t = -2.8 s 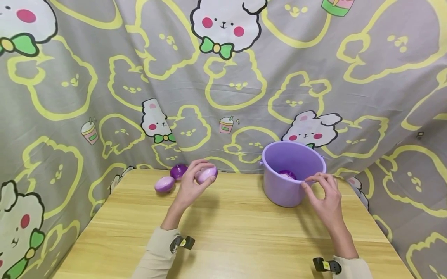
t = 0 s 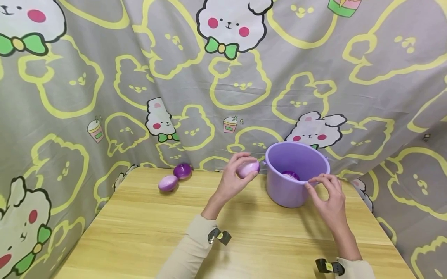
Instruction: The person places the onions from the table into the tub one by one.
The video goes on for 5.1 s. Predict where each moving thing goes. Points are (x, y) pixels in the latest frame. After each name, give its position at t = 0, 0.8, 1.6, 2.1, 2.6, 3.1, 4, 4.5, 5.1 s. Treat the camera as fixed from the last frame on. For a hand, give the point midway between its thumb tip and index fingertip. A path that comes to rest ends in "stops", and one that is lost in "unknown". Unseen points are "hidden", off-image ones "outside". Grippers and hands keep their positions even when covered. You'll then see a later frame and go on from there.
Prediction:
purple onion half: (249, 168) (258, 165) (269, 161) (278, 160) (284, 160) (287, 161) (287, 165) (281, 165) (281, 165)
left hand: (258, 168) (267, 165) (279, 162) (288, 162) (295, 163) (299, 163) (297, 167) (296, 167) (287, 167)

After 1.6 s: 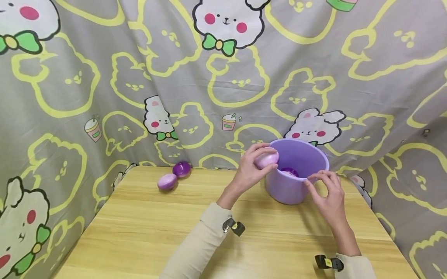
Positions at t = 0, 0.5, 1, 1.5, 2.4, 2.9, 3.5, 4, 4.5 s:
purple onion half: (267, 159) (277, 158) (283, 158) (286, 159) (286, 162) (280, 163) stops
left hand: (278, 160) (287, 159) (294, 160) (298, 160) (296, 164) (295, 164) (286, 164) (275, 166) (261, 169)

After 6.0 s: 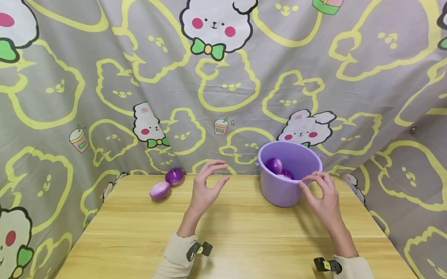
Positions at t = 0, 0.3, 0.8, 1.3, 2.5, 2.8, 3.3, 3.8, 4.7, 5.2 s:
left hand: (228, 173) (224, 172) (213, 169) (207, 167) (191, 167) (189, 167) (185, 168) (177, 169) (163, 174) (159, 178)

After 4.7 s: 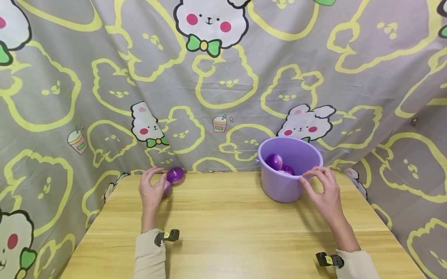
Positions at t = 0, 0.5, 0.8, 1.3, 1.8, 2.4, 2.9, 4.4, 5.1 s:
purple onion half: (164, 188) (164, 188) (164, 188) (164, 188) (161, 187) (160, 187) (160, 187) (160, 179) (166, 176)
left hand: (162, 173) (159, 177) (160, 179) (161, 181) (165, 183) (164, 183) (163, 182) (164, 175) (171, 172)

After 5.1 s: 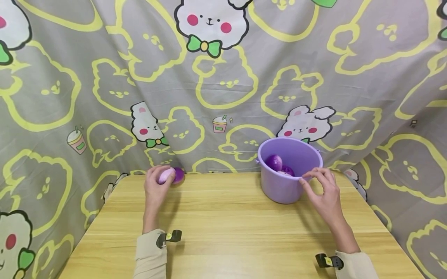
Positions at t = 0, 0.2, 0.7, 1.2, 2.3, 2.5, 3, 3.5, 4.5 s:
purple onion half: (166, 176) (170, 175) (174, 173) (181, 172) (196, 171) (197, 170) (204, 169) (213, 167) (224, 163)
left hand: (170, 172) (173, 172) (178, 170) (186, 168) (202, 167) (203, 167) (210, 168) (219, 165) (232, 162)

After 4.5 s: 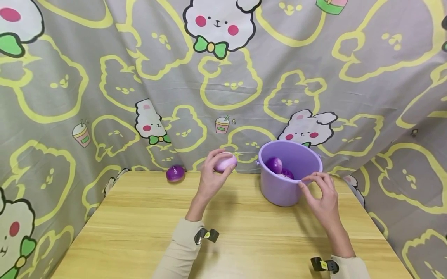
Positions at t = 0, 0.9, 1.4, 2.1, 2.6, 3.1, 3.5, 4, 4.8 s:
purple onion half: (226, 163) (235, 162) (241, 161) (250, 161) (258, 160) (265, 159) (271, 159) (276, 161) (285, 164)
left hand: (234, 162) (244, 161) (250, 161) (260, 160) (268, 160) (275, 160) (280, 160) (286, 162) (296, 167)

